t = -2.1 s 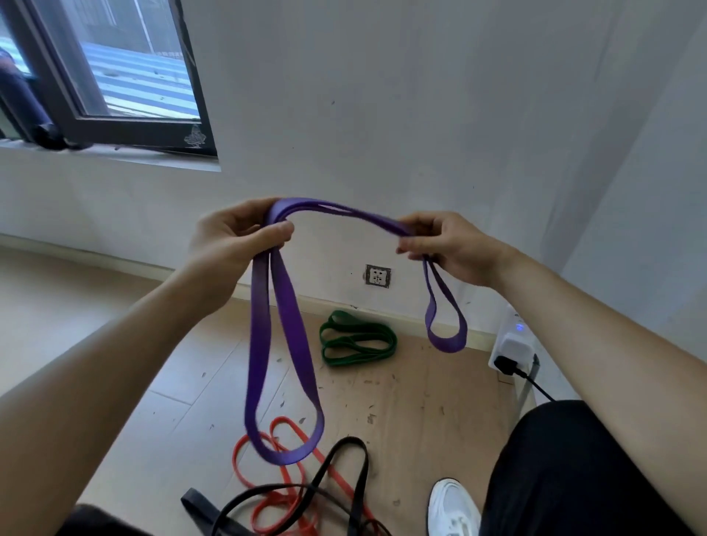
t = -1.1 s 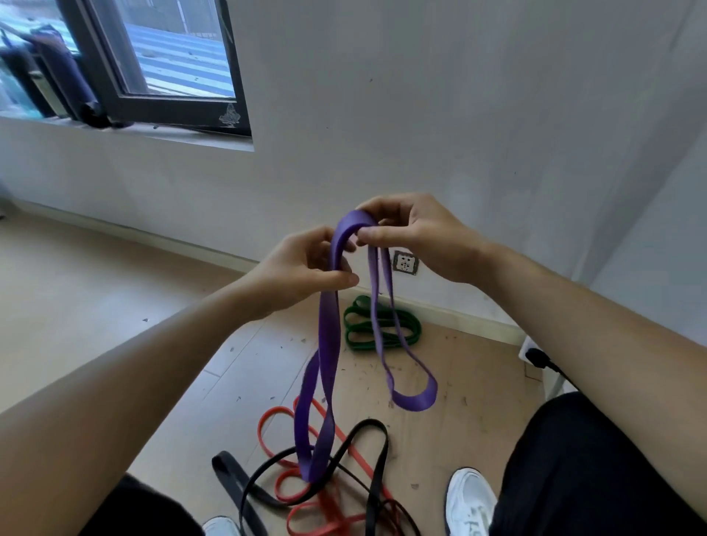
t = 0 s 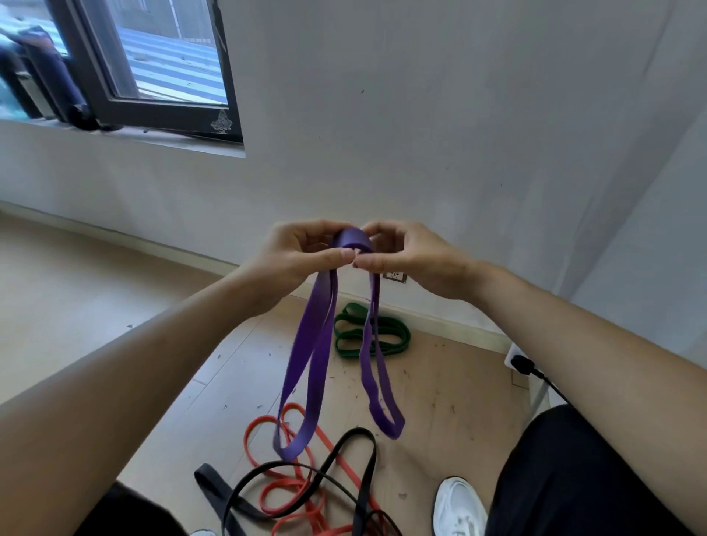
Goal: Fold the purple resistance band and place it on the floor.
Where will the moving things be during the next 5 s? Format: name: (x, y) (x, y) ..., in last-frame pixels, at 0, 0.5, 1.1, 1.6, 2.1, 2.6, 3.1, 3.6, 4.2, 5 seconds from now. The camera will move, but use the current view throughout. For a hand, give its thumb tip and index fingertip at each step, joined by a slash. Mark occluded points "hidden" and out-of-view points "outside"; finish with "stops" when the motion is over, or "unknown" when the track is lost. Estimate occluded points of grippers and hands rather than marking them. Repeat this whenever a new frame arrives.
purple resistance band: (352, 239) (344, 245) (373, 277) (384, 269) (405, 290) (391, 313) (381, 288) (374, 259) (338, 261) (346, 277)
left hand: (349, 254)/(356, 234) (336, 304)/(335, 270) (342, 413)/(334, 394) (328, 415)/(336, 417) (305, 419)/(314, 430) (302, 424)/(305, 429) (298, 387)/(296, 376) (387, 289)/(380, 266) (331, 275)/(334, 265) (372, 290)/(373, 255)
right hand: (358, 266)/(353, 252) (360, 249)/(357, 239) (388, 252)/(384, 244) (411, 243)/(407, 238) (433, 255)/(433, 253) (439, 260)/(438, 256) (398, 273)/(395, 266) (374, 270)/(371, 259) (352, 285)/(345, 267) (359, 215)/(352, 201)

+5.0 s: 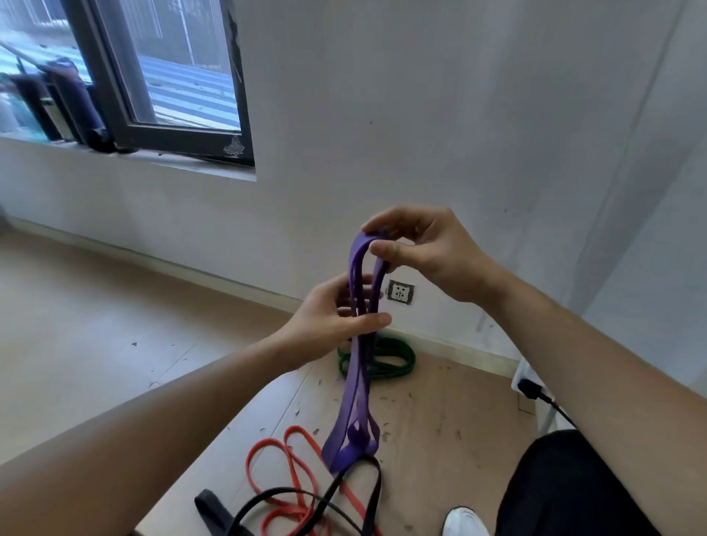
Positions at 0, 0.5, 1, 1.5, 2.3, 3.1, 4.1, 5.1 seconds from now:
purple resistance band: (359, 304) (374, 301) (355, 285) (353, 298) (369, 284) (368, 282) (358, 315) (359, 301)
left hand: (384, 317)/(384, 283) (391, 334)/(391, 316) (368, 309)/(365, 302) (366, 320)/(360, 311) (338, 325)/(357, 290) (368, 314)/(367, 299) (356, 342)/(360, 308) (358, 343)/(364, 313)
right hand: (373, 246)/(366, 232) (418, 201)/(410, 188) (455, 253)/(440, 239) (365, 331)/(349, 292) (396, 296)/(384, 276) (422, 267)/(411, 254) (378, 316)/(365, 305) (381, 297)/(370, 283)

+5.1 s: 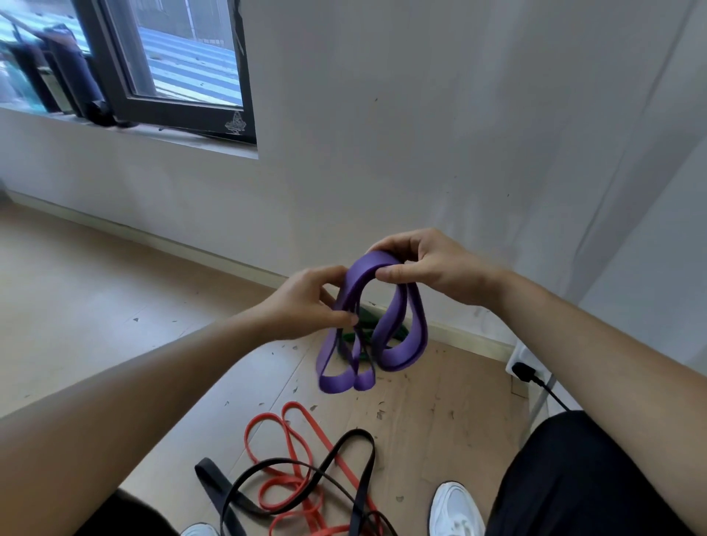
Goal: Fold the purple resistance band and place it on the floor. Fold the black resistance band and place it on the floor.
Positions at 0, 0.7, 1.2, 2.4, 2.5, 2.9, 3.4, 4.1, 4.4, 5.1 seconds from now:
purple resistance band: (358, 276) (367, 274) (364, 279) (384, 320) (383, 318) (364, 332) (365, 355) (379, 372) (374, 372) (375, 379)
left hand: (355, 317)/(363, 289) (378, 288)/(376, 277) (368, 299)/(358, 265) (386, 347)/(360, 306) (379, 348)/(360, 310) (349, 352)/(350, 333) (357, 369)/(360, 357) (369, 391)/(369, 357) (362, 388)/(357, 364) (323, 450)/(323, 438)
right hand: (380, 272)/(369, 259) (382, 303)/(369, 273) (370, 296)/(370, 286) (416, 266)/(408, 253) (417, 270)/(410, 257) (416, 318)/(412, 312) (387, 382)/(391, 344) (400, 390)/(405, 360) (399, 383)/(404, 363) (375, 442)/(370, 419)

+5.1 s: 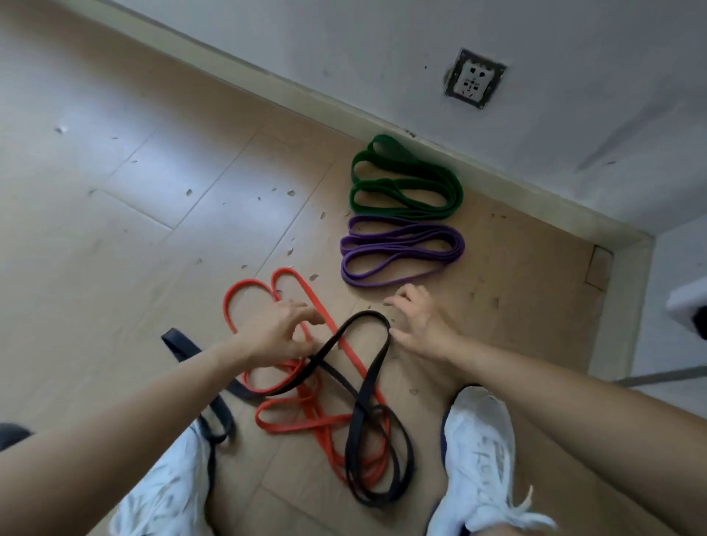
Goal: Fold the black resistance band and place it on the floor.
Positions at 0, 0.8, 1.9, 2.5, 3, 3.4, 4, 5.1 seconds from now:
black resistance band: (318, 360) (304, 333) (237, 131) (303, 269) outside hidden hidden hidden
left hand: (320, 344)/(322, 323) (271, 343)/(275, 344) unknown
right hand: (391, 333)/(387, 303) (360, 397)/(390, 388) unknown

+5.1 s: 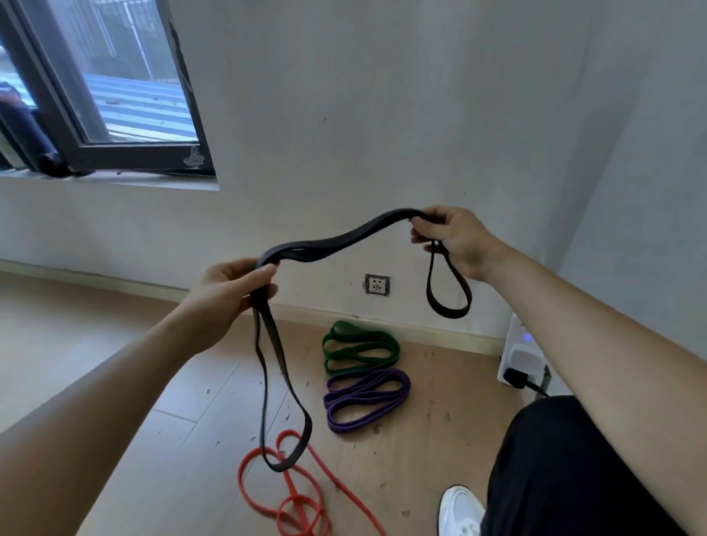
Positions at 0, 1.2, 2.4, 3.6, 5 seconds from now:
black resistance band: (320, 249) (301, 271) (295, 268) (301, 285) (308, 306)
left hand: (273, 268)/(279, 270) (295, 310)/(295, 299) (330, 327)/(329, 299) (319, 307)/(314, 297) (301, 325)/(311, 307)
right hand: (412, 224)/(411, 224) (317, 278)/(312, 271) (312, 258)/(305, 247) (365, 208)/(358, 199) (323, 302)/(329, 297)

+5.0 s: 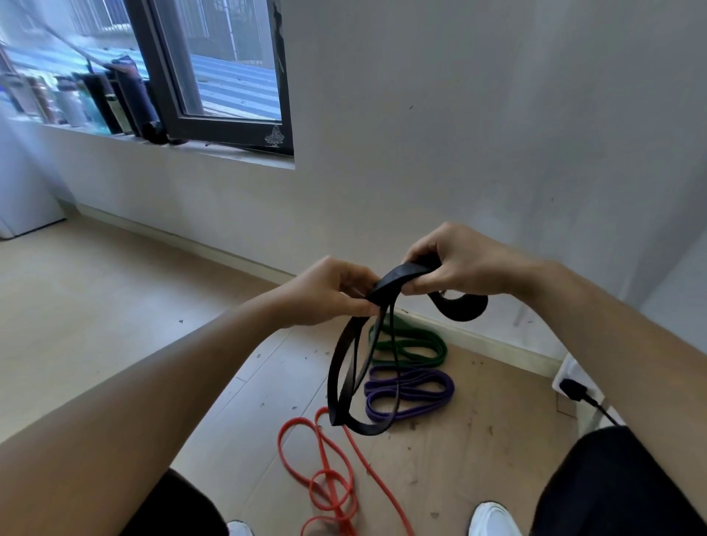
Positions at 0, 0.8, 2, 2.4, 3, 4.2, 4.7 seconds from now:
black resistance band: (383, 291) (394, 284) (382, 267) (389, 255) (382, 282) (390, 275) (383, 256)
left hand: (373, 308)/(384, 293) (409, 305)/(409, 293) (377, 314)/(371, 306) (376, 274)/(379, 264) (379, 306)/(376, 287) (385, 292)/(380, 267) (408, 310)/(403, 261)
right hand: (400, 289)/(406, 285) (428, 252)/(421, 250) (412, 252)/(403, 236) (427, 292)/(419, 272) (385, 297)/(376, 277) (391, 297)/(387, 277) (407, 258)/(398, 249)

